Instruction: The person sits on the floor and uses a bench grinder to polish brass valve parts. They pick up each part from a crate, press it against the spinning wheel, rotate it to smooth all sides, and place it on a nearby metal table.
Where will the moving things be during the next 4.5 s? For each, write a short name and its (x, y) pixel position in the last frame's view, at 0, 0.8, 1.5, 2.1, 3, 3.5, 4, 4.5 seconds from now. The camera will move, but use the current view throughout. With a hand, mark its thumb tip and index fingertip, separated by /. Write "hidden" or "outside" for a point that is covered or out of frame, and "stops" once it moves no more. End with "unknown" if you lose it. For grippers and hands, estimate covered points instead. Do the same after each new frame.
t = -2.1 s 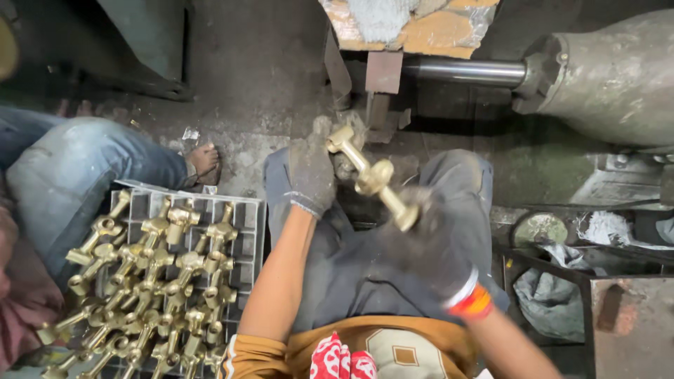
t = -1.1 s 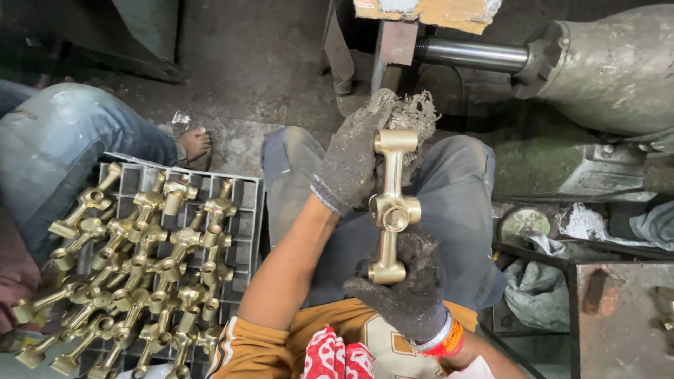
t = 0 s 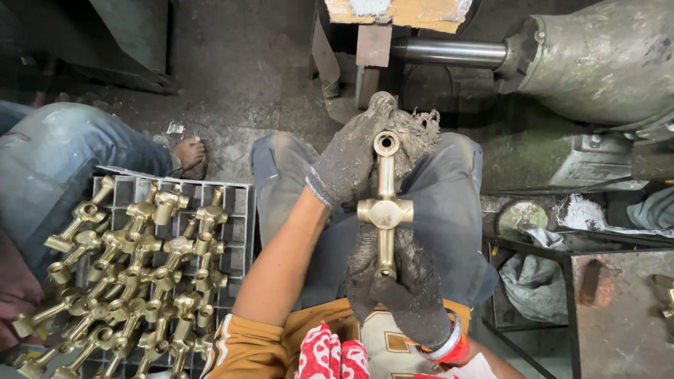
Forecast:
brass valve body: (385, 213) (382, 219) (387, 225) (390, 225) (387, 243) (387, 242) (383, 231) (357, 221)
left hand: (375, 138)/(387, 103) (382, 150)/(387, 111) (392, 144)/(404, 127) (381, 164)/(393, 125) (368, 170)/(384, 143) (368, 172)/(385, 144) (368, 170)/(386, 146) (311, 210)/(322, 199)
right hand: (383, 282)/(376, 246) (370, 284)/(369, 256) (360, 293)/(363, 249) (375, 289)/(374, 268) (385, 321)/(376, 279) (373, 320)/(359, 268) (373, 294)/(364, 262) (373, 242)/(373, 219)

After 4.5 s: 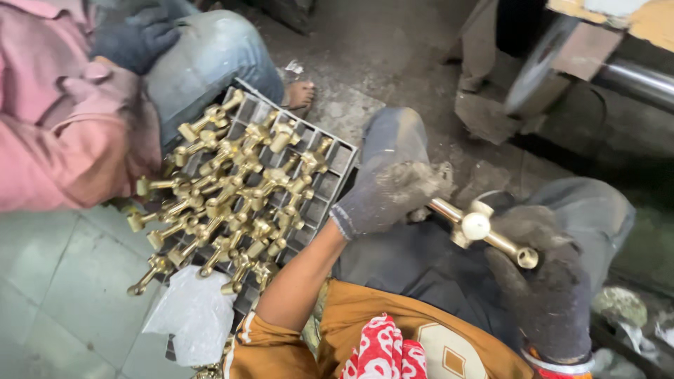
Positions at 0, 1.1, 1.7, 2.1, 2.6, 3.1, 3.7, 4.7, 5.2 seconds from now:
brass valve body: (475, 225) (206, 149) hidden hidden hidden hidden hidden hidden hidden
left hand: (425, 193)/(441, 187) (221, 99)/(219, 117) (229, 106)/(212, 127) (229, 93)/(201, 104) (447, 121)/(459, 111) (445, 128)/(452, 131) (439, 133)/(460, 124) (444, 134)/(460, 126) (474, 128)/(479, 138)
right hand: (488, 254)/(502, 231) (561, 205)/(570, 204) (557, 208)/(567, 200) (553, 209)/(563, 197) (597, 217)/(606, 201) (611, 215)/(597, 201) (615, 215)/(607, 196) (594, 218)/(590, 202) (574, 224)/(580, 223)

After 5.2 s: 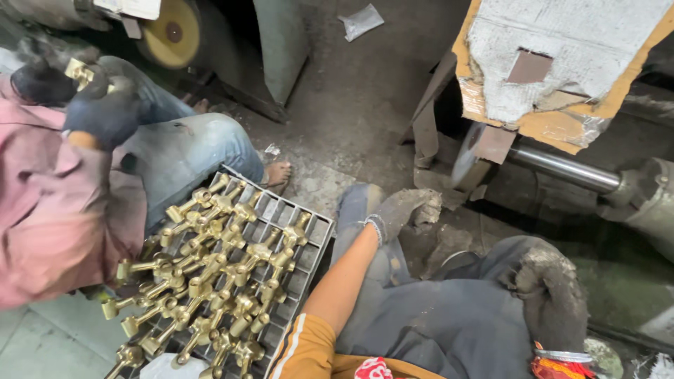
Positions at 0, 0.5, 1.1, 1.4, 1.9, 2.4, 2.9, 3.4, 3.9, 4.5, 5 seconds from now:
reddish brick piece: outside outside outside outside (467, 236) (431, 230) (450, 231) (547, 246) outside outside outside
left hand: (430, 195)/(436, 203) (416, 217)/(416, 207) (396, 220)/(395, 208) (409, 223)/(410, 213) (448, 228)/(450, 222) (419, 220)/(411, 221) (441, 222)/(439, 219) (426, 211)/(442, 213) (398, 225)/(410, 215) (389, 223)/(399, 213) (392, 229)/(402, 217)
right hand: (526, 272)/(530, 271) (649, 306)/(651, 294) outside outside (493, 249)/(498, 232) (443, 224)/(435, 226) (459, 221)/(455, 222) (551, 254)/(562, 234) outside outside outside

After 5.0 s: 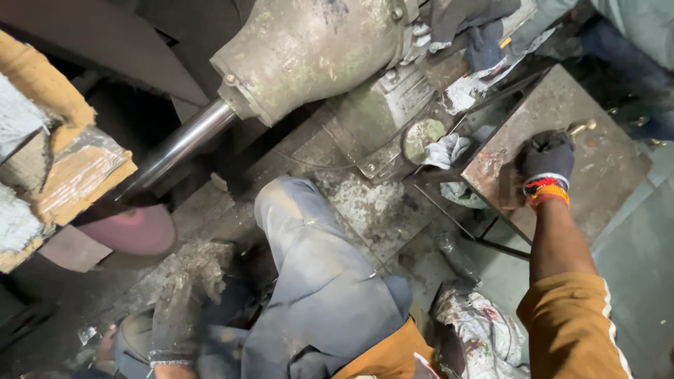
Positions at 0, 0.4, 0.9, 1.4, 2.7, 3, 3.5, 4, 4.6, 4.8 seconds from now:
brass valve body: (556, 138) (533, 162) outside outside (93, 259) (100, 255) (106, 253) (63, 316) (46, 312) (89, 269)
left hand: (197, 304)/(195, 283) (194, 284)/(197, 266) (254, 327)/(209, 301) (144, 356)/(132, 343) (167, 245)/(150, 221) (158, 236)/(158, 226) (177, 245)/(169, 225) (142, 280)/(136, 263) (134, 259)/(115, 240) (147, 234)/(144, 218)
right hand: (531, 144)/(533, 145) (525, 155)/(527, 146) (275, 325)/(265, 304) outside/(175, 361) (172, 281)/(177, 274) (165, 280)/(168, 281) (155, 272)/(165, 281) (172, 306)/(171, 300) (192, 291)/(183, 281) (186, 279)/(187, 271)

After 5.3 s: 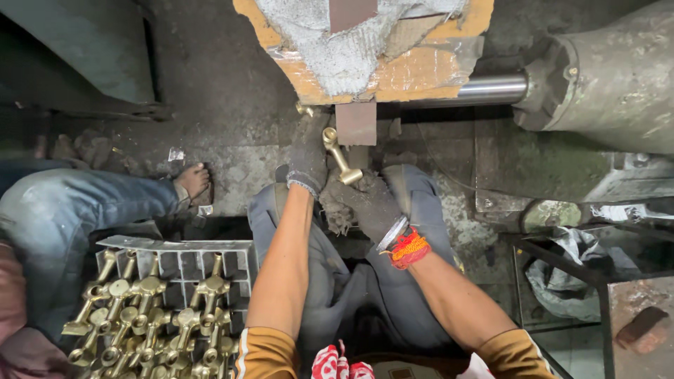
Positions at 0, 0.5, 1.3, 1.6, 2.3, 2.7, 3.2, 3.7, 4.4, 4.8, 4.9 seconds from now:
brass valve body: (331, 138) (326, 142) (369, 271) (439, 286) (402, 175) (383, 147) (377, 157) (380, 161) (439, 241) (442, 237) (438, 233)
left hand: (321, 134)/(325, 113) (319, 133)/(323, 118) (305, 201)/(306, 175) (393, 305)/(384, 282) (392, 217)/(379, 209) (389, 181)/(383, 184) (384, 176)/(380, 182) (383, 177)/(379, 185) (386, 257)/(380, 233) (384, 282)/(380, 243) (384, 288)/(383, 251)
right hand: (332, 189)/(332, 193) (332, 181)/(339, 196) (357, 269)/(341, 249) (437, 302)/(430, 295) (401, 165)/(398, 149) (384, 126)/(375, 122) (384, 145)/(384, 135) (386, 155)/(390, 145) (428, 245)/(434, 228) (455, 231)/(460, 206) (440, 228)/(450, 209)

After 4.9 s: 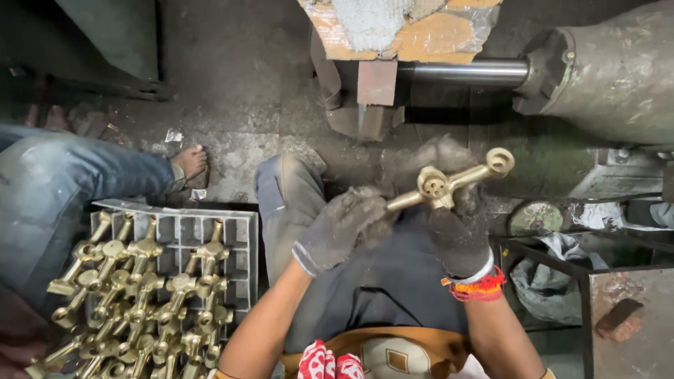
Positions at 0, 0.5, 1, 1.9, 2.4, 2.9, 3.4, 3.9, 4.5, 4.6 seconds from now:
brass valve body: (436, 186) (386, 124) (378, 131) (420, 144) (404, 221) (390, 159) (391, 149) (397, 141) (404, 157) (409, 178)
left hand: (383, 235)/(384, 199) (392, 156)/(382, 158) (381, 148)/(373, 154) (388, 176)/(386, 177) (366, 176)/(380, 181) (341, 129)/(364, 147) (347, 129)/(364, 147) (350, 130)/(365, 145) (352, 131)/(370, 156) (348, 141)/(370, 160)
right hand: (437, 187)/(447, 168) (396, 117)/(389, 101) (373, 146)/(379, 127) (413, 157)/(417, 141) (394, 259)/(417, 210) (412, 172)/(414, 159) (410, 143)/(409, 141) (416, 147)/(419, 141) (431, 159)/(435, 156) (439, 183)/(439, 181)

